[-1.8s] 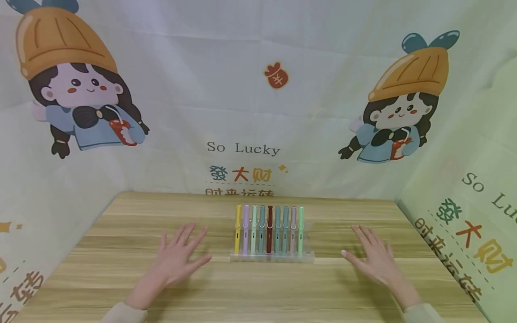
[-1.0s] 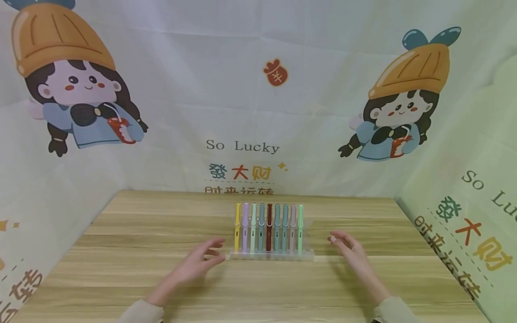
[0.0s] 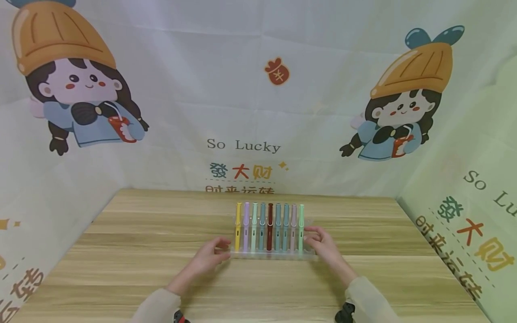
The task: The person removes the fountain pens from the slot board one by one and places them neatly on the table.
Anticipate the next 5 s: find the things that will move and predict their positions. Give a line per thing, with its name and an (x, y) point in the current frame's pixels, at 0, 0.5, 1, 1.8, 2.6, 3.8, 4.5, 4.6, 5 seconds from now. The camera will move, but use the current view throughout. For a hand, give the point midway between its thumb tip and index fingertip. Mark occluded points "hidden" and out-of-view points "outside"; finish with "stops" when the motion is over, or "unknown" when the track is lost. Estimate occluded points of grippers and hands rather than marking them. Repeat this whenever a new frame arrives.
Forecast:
light green fountain pen: (301, 228) (301, 228) (301, 227) (317, 222) (323, 239) (322, 245) (322, 240) stops
right hand: (296, 228) (294, 228) (294, 226) (308, 219) (314, 232) (312, 237) (300, 225) (297, 224) (289, 222)

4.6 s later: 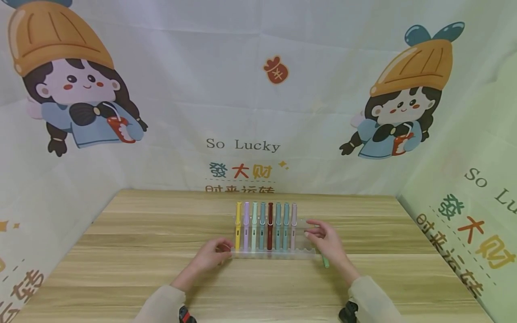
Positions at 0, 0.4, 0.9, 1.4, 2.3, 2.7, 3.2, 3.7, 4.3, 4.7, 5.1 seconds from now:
pale pink fountain pen: (293, 227) (293, 227) (294, 227) (296, 226) (316, 225) (326, 229) (333, 239) (332, 244) stops
right hand: (297, 223) (289, 221) (287, 219) (288, 218) (307, 216) (315, 218) (321, 227) (319, 232) stops

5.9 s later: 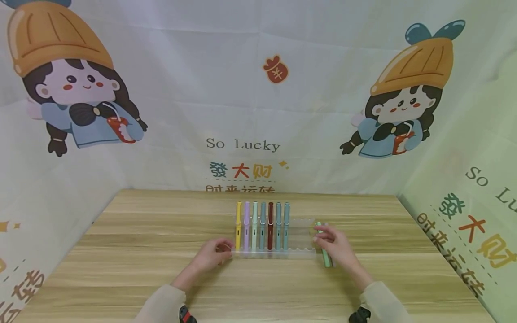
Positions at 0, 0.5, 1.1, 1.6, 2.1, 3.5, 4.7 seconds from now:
gray-blue fountain pen: (286, 226) (286, 226) (286, 226) (286, 226) (286, 225) (323, 231) (339, 242)
right hand: (304, 228) (290, 224) (282, 221) (279, 220) (280, 219) (312, 222) (326, 232)

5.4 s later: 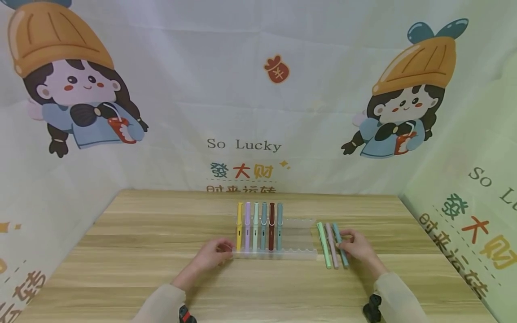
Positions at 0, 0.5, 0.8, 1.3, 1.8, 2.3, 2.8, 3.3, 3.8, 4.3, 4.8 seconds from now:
right hand: (328, 235) (327, 235) (327, 236) (328, 233) (310, 223) (291, 223) (280, 221) (274, 220) (273, 219) (273, 220) (277, 212)

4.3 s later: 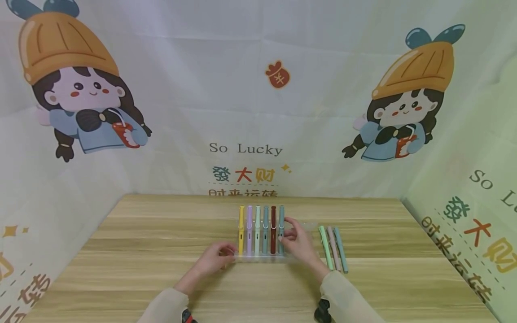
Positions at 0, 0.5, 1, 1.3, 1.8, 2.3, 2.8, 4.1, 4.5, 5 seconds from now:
gray-blue fountain pen: (281, 230) (287, 224) (298, 224) (308, 225) (327, 228) (344, 238) (352, 245) (350, 249) stops
right hand: (275, 223) (279, 215) (290, 214) (298, 214) (316, 217) (331, 226) (338, 235) (337, 239) (337, 236) (318, 223)

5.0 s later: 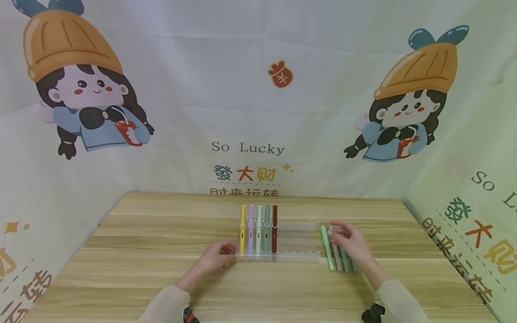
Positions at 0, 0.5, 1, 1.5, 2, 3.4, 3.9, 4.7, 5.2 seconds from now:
dark red fountain pen: (275, 229) (275, 229) (275, 229) (275, 229) (274, 229) (297, 222) (317, 222) (352, 237) (361, 244)
right hand: (319, 223) (292, 223) (278, 225) (271, 222) (267, 222) (288, 212) (307, 212) (339, 225) (346, 231)

